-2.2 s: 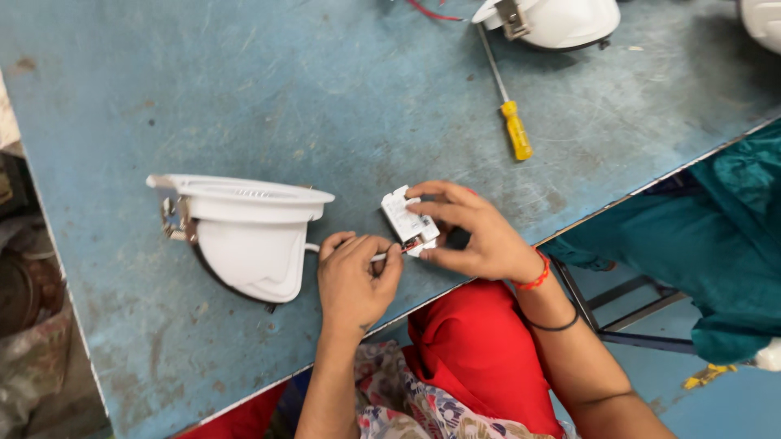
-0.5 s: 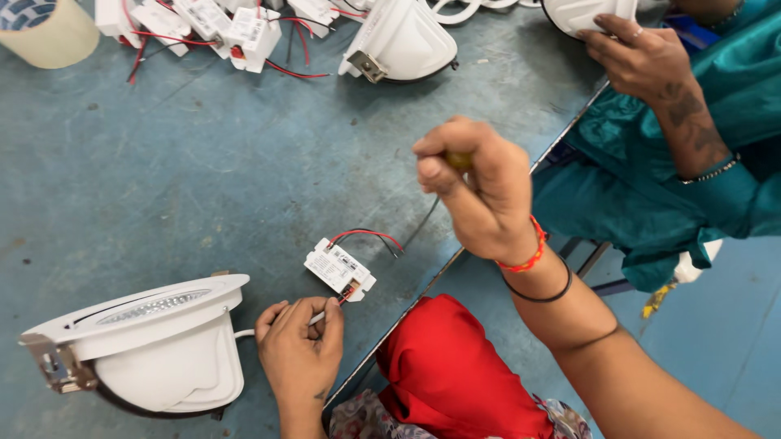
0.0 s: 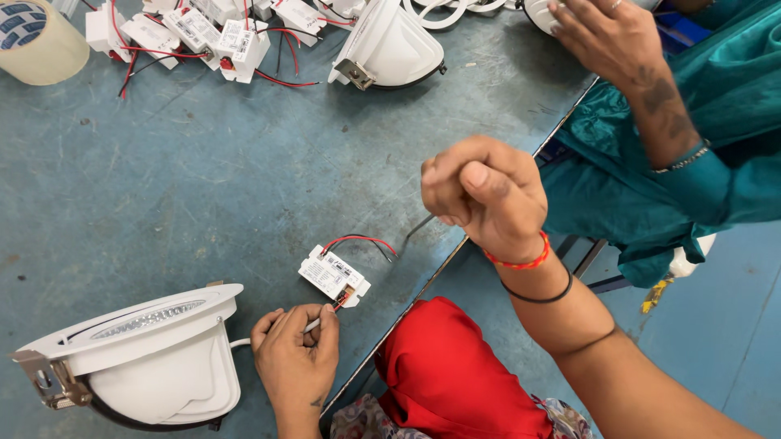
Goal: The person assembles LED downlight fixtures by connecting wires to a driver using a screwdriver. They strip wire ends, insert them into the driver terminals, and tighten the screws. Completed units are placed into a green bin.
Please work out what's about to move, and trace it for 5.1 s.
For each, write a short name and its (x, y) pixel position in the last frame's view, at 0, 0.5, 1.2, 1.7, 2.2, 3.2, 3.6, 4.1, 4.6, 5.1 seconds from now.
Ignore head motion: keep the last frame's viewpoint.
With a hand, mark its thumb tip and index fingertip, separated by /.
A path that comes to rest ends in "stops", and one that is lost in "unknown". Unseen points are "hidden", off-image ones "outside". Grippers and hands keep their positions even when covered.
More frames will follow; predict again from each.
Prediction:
yellow-handled screwdriver: (439, 211) (458, 210) (419, 237) (395, 252) (354, 287) (394, 254) (367, 278) (343, 291) (307, 313) (366, 270)
left hand: (330, 308)/(325, 319) (326, 301)/(321, 315) (322, 302)/(320, 316) (322, 301)/(320, 315) (326, 306)/(321, 318) (325, 303)/(321, 315) (319, 312)/(308, 302) (323, 308)/(309, 308) stops
right hand: (482, 168)/(437, 180) (542, 151)/(547, 201) (513, 180)/(498, 202) (483, 205)/(470, 219) (435, 246)/(428, 244) (479, 179)/(464, 208) (454, 204)/(440, 233) (433, 225)/(419, 241) (379, 251)/(388, 260) (447, 183)/(434, 225)

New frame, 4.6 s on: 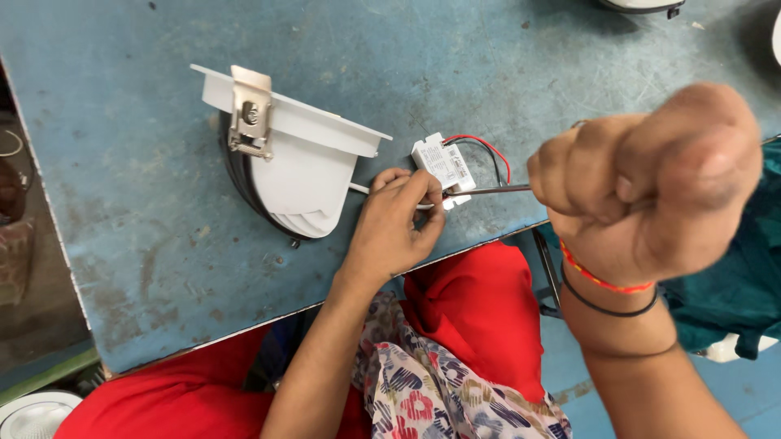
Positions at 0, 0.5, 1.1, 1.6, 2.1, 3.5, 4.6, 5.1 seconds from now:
yellow-handled screwdriver: (528, 188) (574, 182) (546, 195) (594, 198) (575, 195) (550, 200) hidden hidden
white downlight cable: (361, 189) (358, 191) (360, 190) (363, 191) (362, 192) (370, 190) (405, 207) (354, 196)
left hand: (439, 207)/(432, 197) (438, 210)/(428, 199) (440, 211)/(431, 202) (443, 213)/(432, 205) (442, 212)/(431, 204) (448, 210)/(441, 201) (425, 202)/(414, 207) (430, 210)/(423, 210)
right hand: (720, 160)/(647, 182) outside/(700, 175) (774, 166)/(670, 193) (774, 221)/(732, 213) (755, 210)/(706, 207) (714, 200)/(674, 218) (710, 181)/(639, 230) outside/(717, 248)

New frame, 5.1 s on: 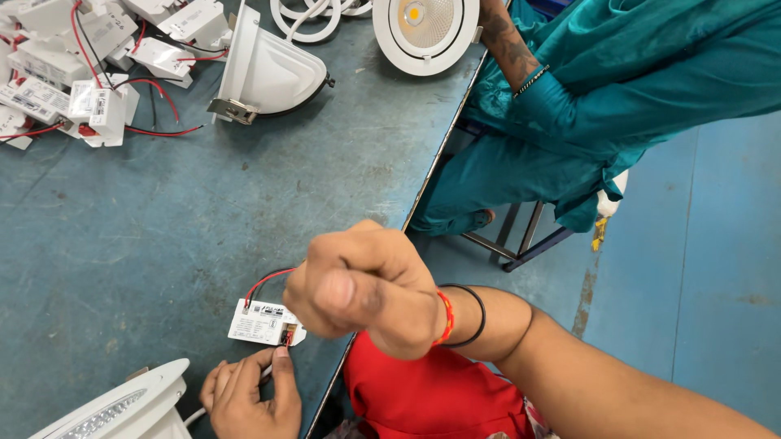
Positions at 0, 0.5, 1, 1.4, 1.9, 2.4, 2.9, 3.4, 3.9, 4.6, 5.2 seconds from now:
right hand: (332, 283)/(351, 317) (300, 300)/(325, 331) (301, 304)/(329, 337) (289, 289)/(324, 323) (286, 290)/(315, 321) (280, 293)/(307, 323) (278, 292)/(311, 332) (295, 312)/(324, 343) (296, 308)/(319, 344) (297, 305)/(319, 340) (356, 235)/(358, 271)

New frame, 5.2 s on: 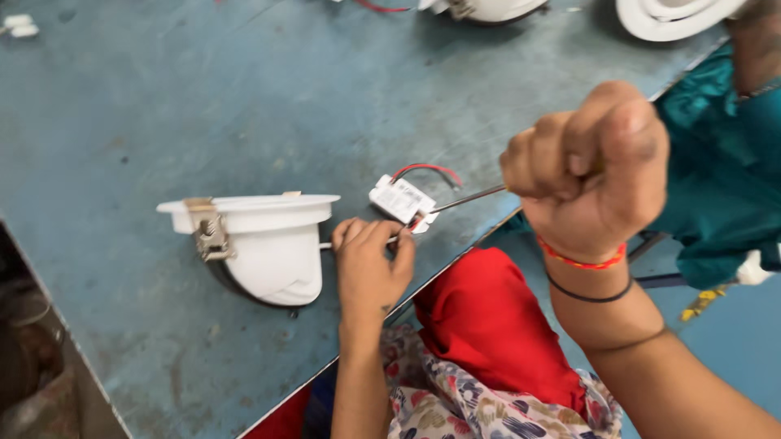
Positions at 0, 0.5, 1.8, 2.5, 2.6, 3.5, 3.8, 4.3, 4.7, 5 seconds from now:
yellow-handled screwdriver: (500, 188) (549, 174) (647, 143) (518, 172) (512, 172) (497, 171) (496, 168) (503, 165) (490, 168) (468, 175)
white downlight cable: (327, 245) (329, 243) (379, 239) (337, 232) (339, 231) (336, 231) (337, 231) hidden hidden hidden
left hand: (406, 234)/(401, 237) (408, 233)/(403, 234) (395, 229)/(390, 230) (419, 221)/(411, 225) (420, 219)/(414, 224) (414, 216)/(411, 224) stops
right hand: (639, 117)/(583, 168) (685, 155)/(624, 191) outside/(735, 141) (690, 93)/(612, 152) (673, 93)/(600, 154) (657, 78)/(590, 144) (641, 81)/(592, 137) (627, 84)/(598, 132) (593, 118)/(587, 128) (544, 141)/(555, 142)

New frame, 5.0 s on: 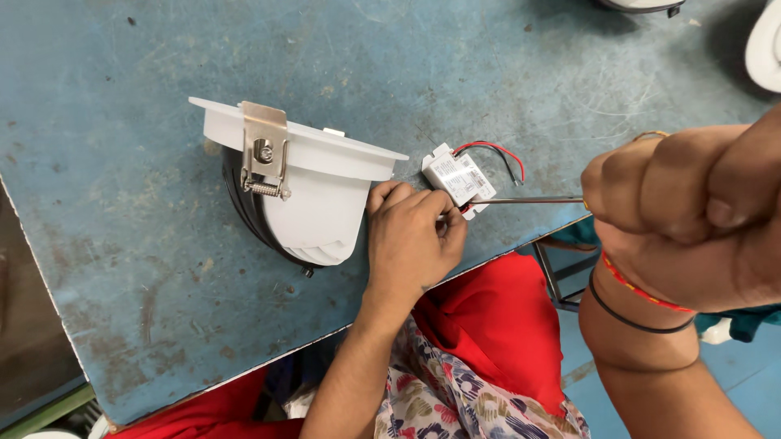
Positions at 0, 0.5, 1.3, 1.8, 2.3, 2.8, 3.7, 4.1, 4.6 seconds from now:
yellow-handled screwdriver: (583, 200) (573, 187) (501, 166) (500, 161) (497, 169) (763, 232) (740, 179) outside (780, 207)
right hand: (725, 197)/(724, 200) outside/(701, 184) (474, 230)/(440, 155) (473, 231)/(444, 151) (473, 232)/(447, 153) outside (682, 184)/outside (738, 204)/outside (720, 205)/outside

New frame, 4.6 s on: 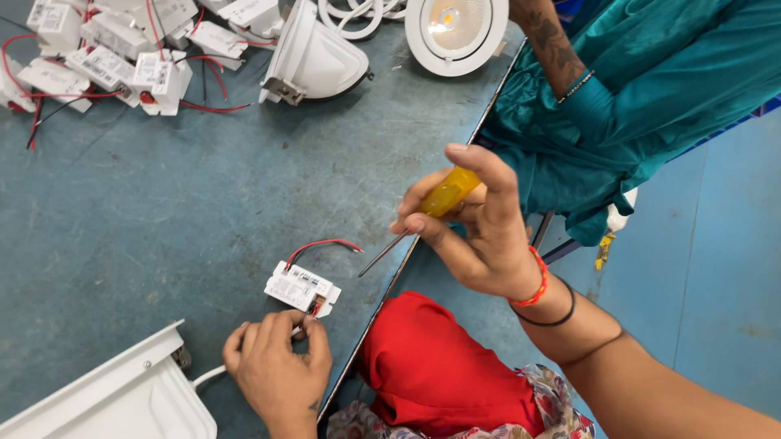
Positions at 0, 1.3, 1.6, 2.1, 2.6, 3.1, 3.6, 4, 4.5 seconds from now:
yellow-handled screwdriver: (423, 213) (350, 257) (344, 260) (308, 285) (329, 269) (327, 271) (315, 281) (331, 272) (303, 294)
white downlight cable: (212, 373) (230, 356) stops
right hand: (413, 223)/(451, 152) (371, 237)/(379, 197) (364, 240)/(369, 202) (322, 271)/(301, 240) (343, 246)/(347, 205) (344, 248)/(338, 218) (331, 261)/(315, 230) (350, 250)/(342, 212) (324, 274)/(283, 252)

